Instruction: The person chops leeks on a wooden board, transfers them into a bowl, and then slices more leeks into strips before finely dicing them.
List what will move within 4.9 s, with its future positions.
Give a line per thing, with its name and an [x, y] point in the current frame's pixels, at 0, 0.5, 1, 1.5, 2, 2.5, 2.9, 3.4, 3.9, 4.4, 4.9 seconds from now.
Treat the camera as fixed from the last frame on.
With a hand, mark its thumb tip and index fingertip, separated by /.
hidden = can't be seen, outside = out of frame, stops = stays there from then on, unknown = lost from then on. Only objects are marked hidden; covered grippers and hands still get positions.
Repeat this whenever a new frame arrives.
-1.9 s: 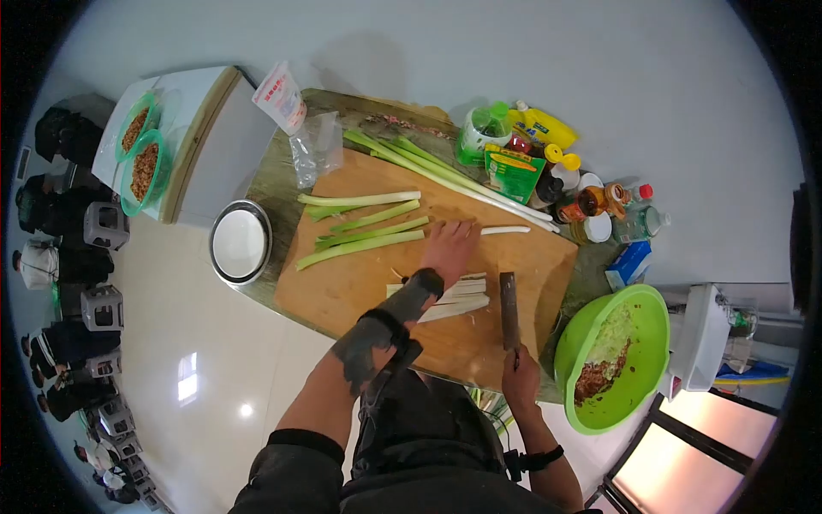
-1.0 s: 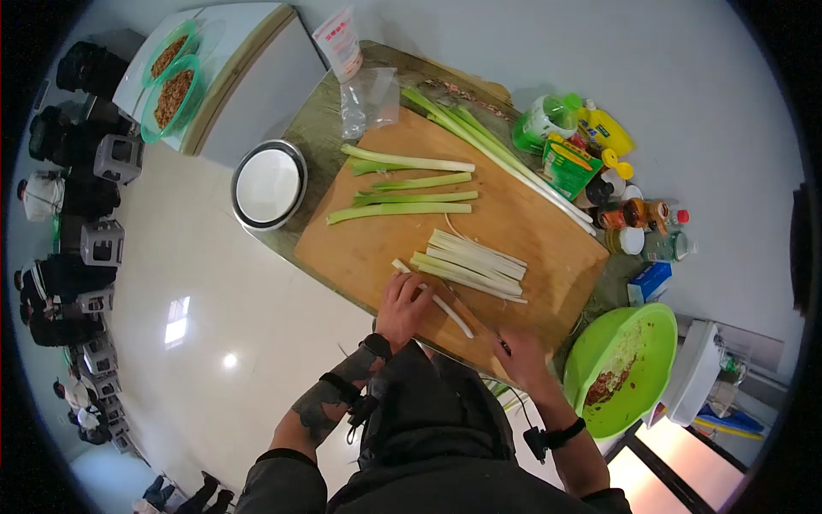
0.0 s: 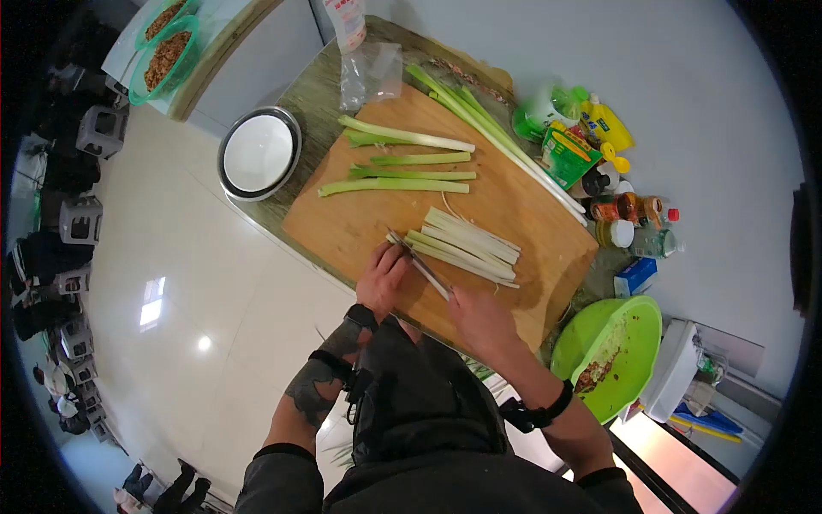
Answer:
steel cleaver: [420, 263] [436, 285] [448, 301] [441, 300] [443, 283] [417, 266] [427, 282] [435, 296] [436, 302] [542, 309] [540, 297]
white leek segment: [423, 270] [429, 277] [433, 280] [431, 279] [424, 283] [423, 284] [422, 283] [425, 285] [424, 285] [466, 272] hidden
left hand: [401, 275]/[409, 257] [408, 270]/[408, 254] [413, 274]/[416, 252] [413, 273]/[415, 253] [402, 276]/[406, 258] [394, 278]/[402, 262] [395, 278]/[402, 265] [409, 284]/[404, 255] [410, 284]/[405, 255] [451, 273]/[445, 251] [489, 272]/[505, 229]
right hand: [451, 301]/[458, 303] [472, 329]/[480, 327] [481, 345]/[486, 345] [472, 348]/[475, 338] [471, 323]/[473, 320] [451, 305]/[459, 308] [458, 320]/[466, 321] [464, 337]/[472, 335] [467, 345]/[471, 337] [533, 351]/[533, 351] [522, 337]/[533, 324]

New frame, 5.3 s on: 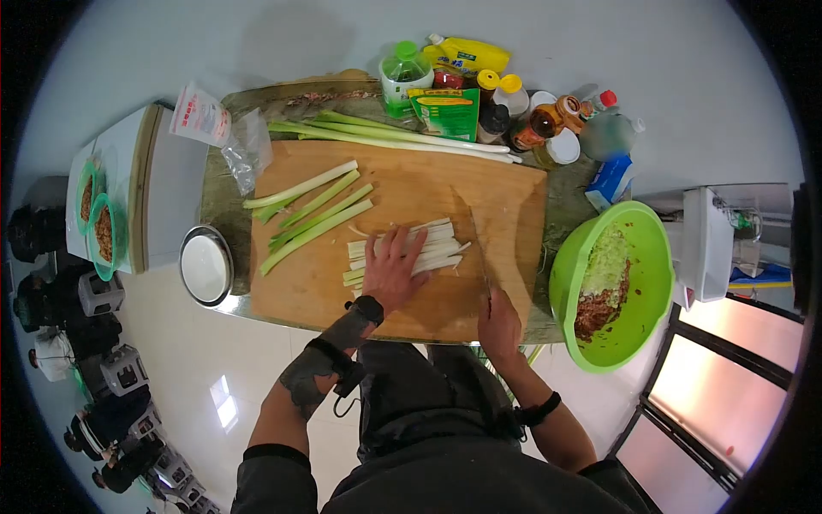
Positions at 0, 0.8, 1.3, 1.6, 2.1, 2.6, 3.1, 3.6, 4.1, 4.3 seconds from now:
steel cleaver: [480, 253] [467, 271] [468, 268] [467, 259] [473, 259] [464, 267] [452, 253] [457, 256] [446, 247] [455, 264]
bunch of white leek strips: [403, 254] [406, 266] [404, 270] [405, 273] [403, 278] stops
left hand: [427, 272]/[421, 230] [424, 297]/[437, 262] [419, 298]/[435, 270] [426, 297]/[444, 270] [433, 293]/[449, 268] [435, 288]/[450, 261] [433, 288]/[450, 259] [434, 284]/[446, 260] stops
right hand: [484, 301]/[487, 285] [478, 307]/[480, 295] [482, 317]/[484, 299] [484, 312]/[489, 306] [486, 313]/[491, 305] [489, 312]/[491, 298] [478, 304]/[481, 298] [481, 305]/[486, 302] [470, 298]/[476, 292] [472, 308]/[478, 302]

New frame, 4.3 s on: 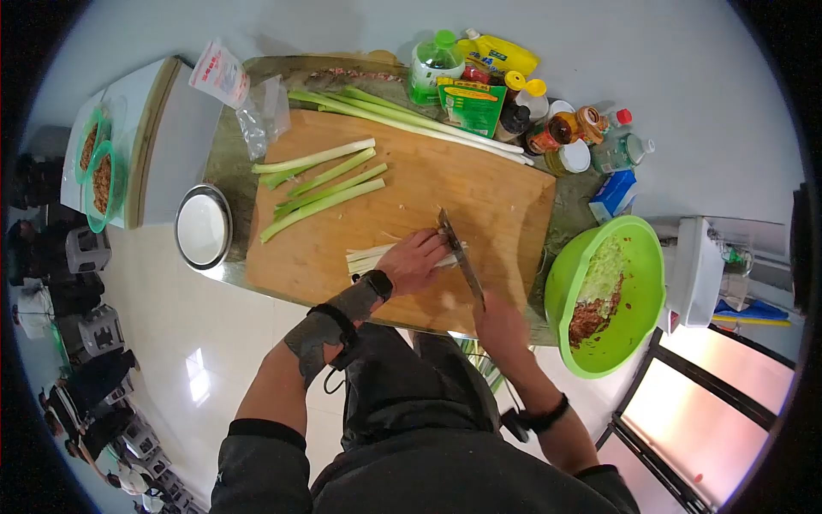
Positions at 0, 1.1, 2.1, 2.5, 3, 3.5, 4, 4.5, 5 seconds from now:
steel cleaver: [460, 253] [446, 239] [446, 252] [439, 242] [463, 244] [463, 259] [463, 256] [449, 237] [448, 242]
right hand: [472, 298]/[478, 293] [463, 292]/[468, 283] [464, 302]/[469, 294] [452, 299]/[461, 283] [474, 293]/[481, 290] [470, 301]/[474, 286] [480, 304]/[483, 295] [468, 287]/[472, 285] [463, 291]/[470, 290]

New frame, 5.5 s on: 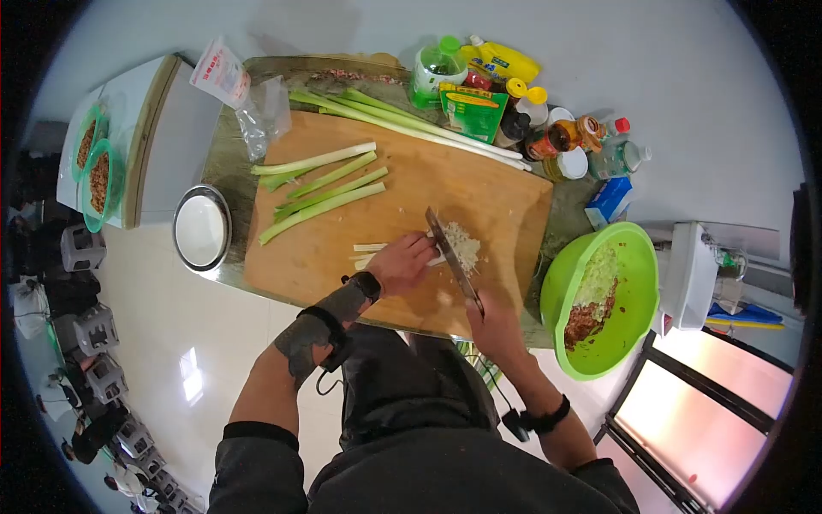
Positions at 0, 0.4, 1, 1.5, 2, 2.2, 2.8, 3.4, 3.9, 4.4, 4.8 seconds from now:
steel cleaver: [451, 256] [441, 252] [442, 261] [431, 245] [452, 247] [452, 246] [453, 252] [445, 244] [449, 253] [436, 241] [444, 253]
right hand: [465, 301]/[470, 298] [453, 297]/[461, 292] [452, 301]/[459, 293] [442, 294]/[452, 286] [464, 296]/[468, 289] [466, 294]/[472, 287] [467, 297]/[475, 293] [460, 291]/[468, 289] [464, 299]/[470, 300] [453, 288]/[461, 285] [460, 306]/[467, 301]

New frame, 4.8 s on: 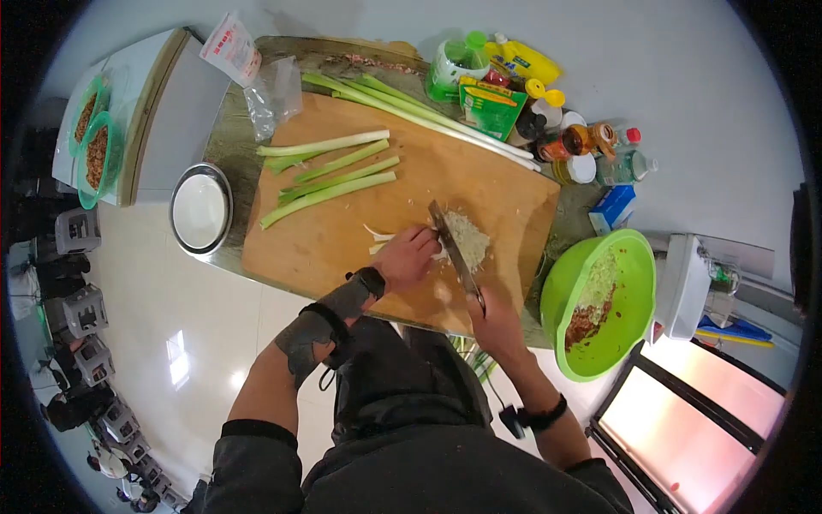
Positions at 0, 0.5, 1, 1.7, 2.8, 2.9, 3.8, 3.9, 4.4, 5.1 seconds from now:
steel cleaver: [453, 248] [440, 236] [446, 250] [454, 248] [448, 238] [456, 251] [451, 250] [445, 247] [447, 252] [441, 254]
right hand: [468, 302]/[474, 297] [453, 287]/[463, 282] [458, 292]/[466, 287] [464, 293]/[470, 291] [466, 284]/[472, 281] [470, 292]/[476, 286] [466, 295]/[473, 288] [459, 292]/[466, 284] [462, 299]/[471, 291] [455, 295]/[463, 293]

